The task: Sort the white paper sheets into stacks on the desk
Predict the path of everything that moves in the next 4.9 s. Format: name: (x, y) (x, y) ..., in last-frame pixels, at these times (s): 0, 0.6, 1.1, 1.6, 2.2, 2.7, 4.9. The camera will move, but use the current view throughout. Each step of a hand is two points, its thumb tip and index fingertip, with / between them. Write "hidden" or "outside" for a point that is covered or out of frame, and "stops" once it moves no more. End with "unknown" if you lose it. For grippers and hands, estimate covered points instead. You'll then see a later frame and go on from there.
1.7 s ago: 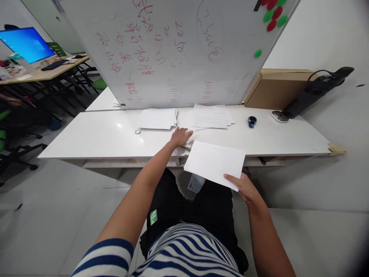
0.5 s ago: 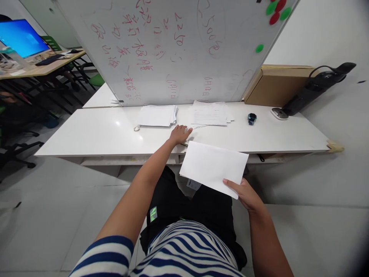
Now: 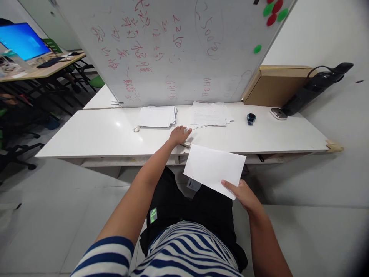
white paper sheets: (214, 170) (220, 149) (210, 129) (211, 114) stops
white paper sheets with oval mark: (156, 115) (156, 115) (156, 115) (156, 115) (156, 115) (156, 115) (176, 175)
beige stapler: (183, 143) (184, 145) (186, 145) (186, 146) (185, 145) (191, 143) (191, 143)
left hand: (191, 130)/(187, 129) (191, 131)/(187, 130) (189, 135)/(186, 131) (191, 134)/(186, 131) (188, 132)/(185, 130) (186, 126)/(183, 127) (162, 171)/(165, 167)
right hand: (222, 181)/(220, 177) (234, 161)/(236, 159) (222, 138)/(227, 137) (219, 120)/(223, 116) (212, 133)/(218, 124) (210, 132)/(219, 126) (186, 179)/(185, 174)

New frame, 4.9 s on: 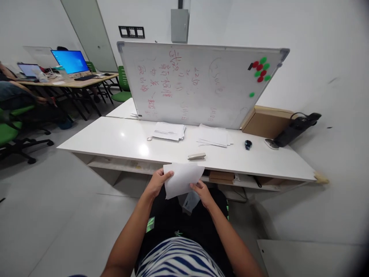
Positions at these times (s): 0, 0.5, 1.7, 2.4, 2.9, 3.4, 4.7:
white paper sheets with oval mark: (183, 178) (190, 184) (202, 177) (212, 193) (201, 182) (175, 151) (174, 143)
left hand: (174, 171)/(175, 169) (176, 161)/(176, 165) (191, 160)/(194, 158) (196, 216)/(203, 217) (194, 177)/(195, 178) (171, 145)/(174, 141) (169, 141)/(169, 139)
right hand: (192, 184)/(190, 180) (201, 189)/(201, 198) (212, 194)/(210, 200) (220, 194)/(216, 192) (214, 182)/(208, 180) (189, 147)/(188, 144) (177, 145)/(177, 144)

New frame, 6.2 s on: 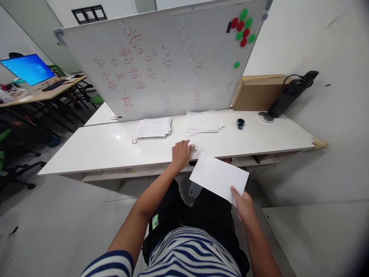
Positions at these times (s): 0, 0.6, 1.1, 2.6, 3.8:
white paper sheets with oval mark: (219, 178) (214, 170) (214, 169) (215, 166) (229, 165)
left hand: (190, 147)/(189, 142) (193, 144)/(195, 142) (194, 145)/(196, 144) stops
right hand: (230, 187)/(229, 186) (226, 176)/(224, 176) (227, 174)/(225, 174) (229, 171)/(227, 171) (244, 171)/(243, 171)

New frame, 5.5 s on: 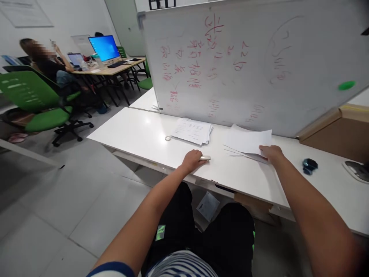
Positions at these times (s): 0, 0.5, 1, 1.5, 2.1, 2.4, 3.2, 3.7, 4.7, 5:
white sheets with printed text: (192, 130) (192, 130) (192, 130) (192, 130) (192, 130) (191, 128) (198, 119) (237, 186) (245, 190) (245, 190)
left hand: (207, 162)/(201, 158) (207, 161)/(201, 158) (209, 162)/(204, 158) (209, 161)/(202, 159) (209, 161)/(203, 159) (209, 162)/(206, 156) (206, 157)/(203, 154) (213, 181)/(214, 180) (222, 178)/(214, 186) (218, 180)/(215, 181)
right hand: (257, 145)/(260, 143) (198, 142)/(199, 132) (191, 139)/(192, 136) (191, 141)/(191, 137) (191, 141)/(192, 137) (192, 139)/(192, 137) (210, 130)/(211, 136) (256, 193)/(245, 197) unknown

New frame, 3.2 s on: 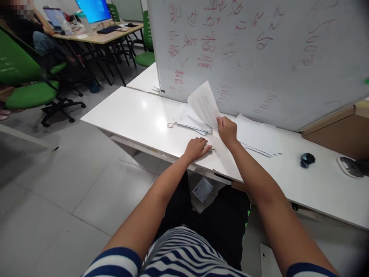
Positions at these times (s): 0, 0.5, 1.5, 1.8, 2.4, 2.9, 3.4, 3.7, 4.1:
white sheets with printed text: (205, 106) (244, 180) (254, 185) (254, 186) (253, 189) (248, 189) (243, 190) (240, 192) (249, 165)
left hand: (210, 147)/(207, 144) (218, 171)/(217, 170) (225, 169)/(217, 176) (221, 170)/(218, 171) (221, 179)/(212, 177) (221, 178)/(212, 178) (223, 185)/(219, 178) (222, 191)/(219, 181) (235, 168)/(233, 161)
right hand: (218, 119)/(217, 126) (258, 184)/(245, 186) unknown

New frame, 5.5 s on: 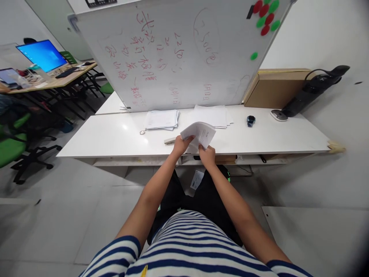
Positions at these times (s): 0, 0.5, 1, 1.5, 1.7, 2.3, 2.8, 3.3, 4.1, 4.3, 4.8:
white sheets with printed text: (198, 135) (192, 158) (210, 165) (207, 163) (199, 161) (196, 158) (194, 155) (194, 156) (193, 156) (195, 157) (220, 149)
left hand: (193, 135)/(191, 135) (187, 154)/(184, 154) (179, 131)/(179, 129) (178, 133)/(180, 133) (179, 134)/(180, 134) (177, 129)/(179, 134) (177, 130)/(179, 137) (180, 133)/(181, 136) stops
right hand: (199, 143)/(198, 142) (205, 155)/(208, 137) (223, 163)/(223, 161) (219, 164)/(219, 162) (213, 160)/(212, 158) (208, 156)/(208, 156) (206, 154)/(206, 153) (206, 155)/(206, 154) (205, 155)/(205, 154) (208, 154)/(207, 154) (236, 145)/(235, 142)

